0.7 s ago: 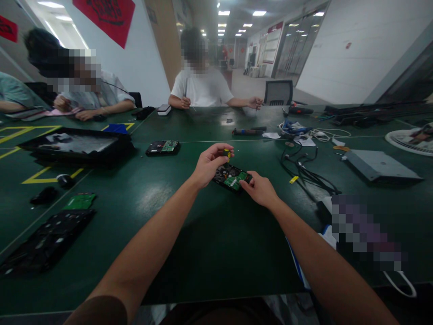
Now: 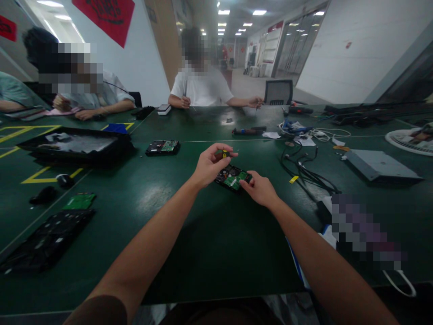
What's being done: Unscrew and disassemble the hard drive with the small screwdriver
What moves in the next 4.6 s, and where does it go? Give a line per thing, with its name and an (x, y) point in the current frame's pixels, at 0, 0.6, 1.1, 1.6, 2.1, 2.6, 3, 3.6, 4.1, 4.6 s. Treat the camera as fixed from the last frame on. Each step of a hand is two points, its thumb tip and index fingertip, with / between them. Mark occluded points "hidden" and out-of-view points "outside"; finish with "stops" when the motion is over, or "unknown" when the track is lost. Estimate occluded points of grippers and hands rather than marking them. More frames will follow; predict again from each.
small black and yellow screwdriver: (224, 155) (224, 155) (224, 156) (220, 155) (223, 153) (227, 158) (222, 156) (228, 162) stops
left hand: (231, 160)/(231, 150) (223, 157)/(228, 150) (227, 156)/(231, 151) (231, 157)/(225, 153) (230, 155)/(231, 149) (228, 151)/(235, 147) (233, 157)/(232, 152) (230, 150)/(235, 154) stops

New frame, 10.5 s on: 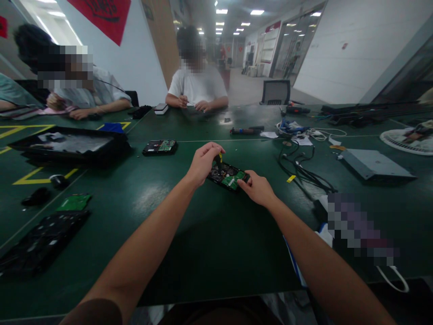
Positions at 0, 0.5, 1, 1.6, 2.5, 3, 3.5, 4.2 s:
left hand: (220, 149)/(223, 153) (224, 150)/(227, 154) (227, 152)/(230, 157) (227, 152)/(230, 160) (226, 151)/(228, 157) stops

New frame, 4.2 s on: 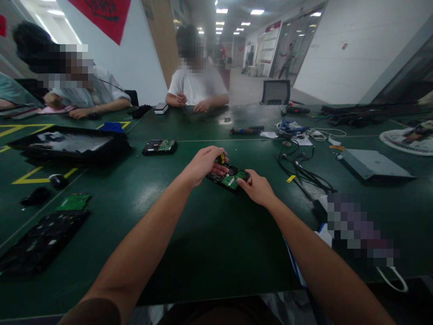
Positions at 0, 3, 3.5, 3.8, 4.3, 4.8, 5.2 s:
small black and yellow screwdriver: (221, 159) hidden hidden hidden (199, 171) (208, 174) (212, 168)
right hand: (240, 179)/(244, 171) (251, 175)/(250, 177) (252, 174)/(251, 175) (255, 171)/(253, 172) (250, 170)/(249, 171) (250, 171)/(249, 172) (252, 174)/(251, 174)

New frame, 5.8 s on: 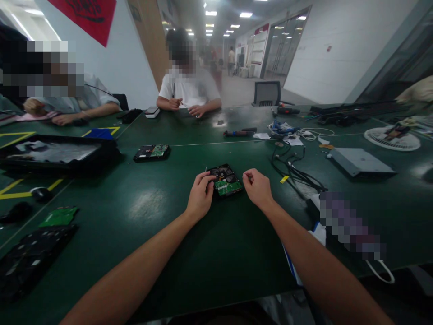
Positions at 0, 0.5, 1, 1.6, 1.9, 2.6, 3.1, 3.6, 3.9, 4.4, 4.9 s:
small black and yellow screwdriver: (206, 174) (207, 174) (203, 174) (203, 175) (202, 175) (203, 182) (200, 174) (194, 148) (197, 150) (205, 155) (208, 158)
left hand: (212, 183)/(217, 177) (211, 183)/(217, 178) (208, 180)/(213, 177) (207, 180)/(211, 176) (207, 180)/(210, 176) (207, 181)/(210, 177) (206, 173)/(204, 169) (212, 149)/(199, 141) (214, 156)/(204, 146) (216, 161)/(211, 153) (218, 164)/(213, 156)
right hand: (245, 175)/(244, 177) (245, 174)/(244, 171) (223, 187)/(221, 187) (220, 190)/(217, 191) (225, 186)/(222, 187) (233, 195)/(231, 187) (231, 191)/(231, 185) (231, 186)/(231, 182) (232, 186)/(230, 182) stops

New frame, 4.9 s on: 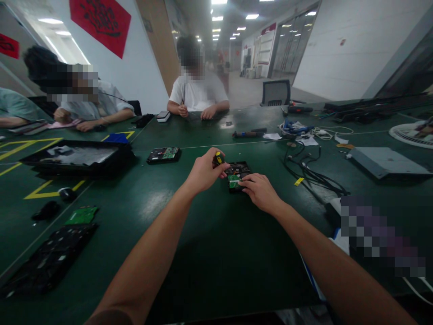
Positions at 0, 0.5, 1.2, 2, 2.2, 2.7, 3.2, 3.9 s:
small black and yellow screwdriver: (219, 160) (219, 160) (221, 160) (228, 167) stops
left hand: (229, 165)/(224, 158) (229, 166)/(225, 158) (227, 166)/(226, 157) (235, 150)/(238, 160) (234, 153)/(236, 161) (232, 151)/(232, 157) (232, 152)/(232, 156) (233, 154)/(236, 160)

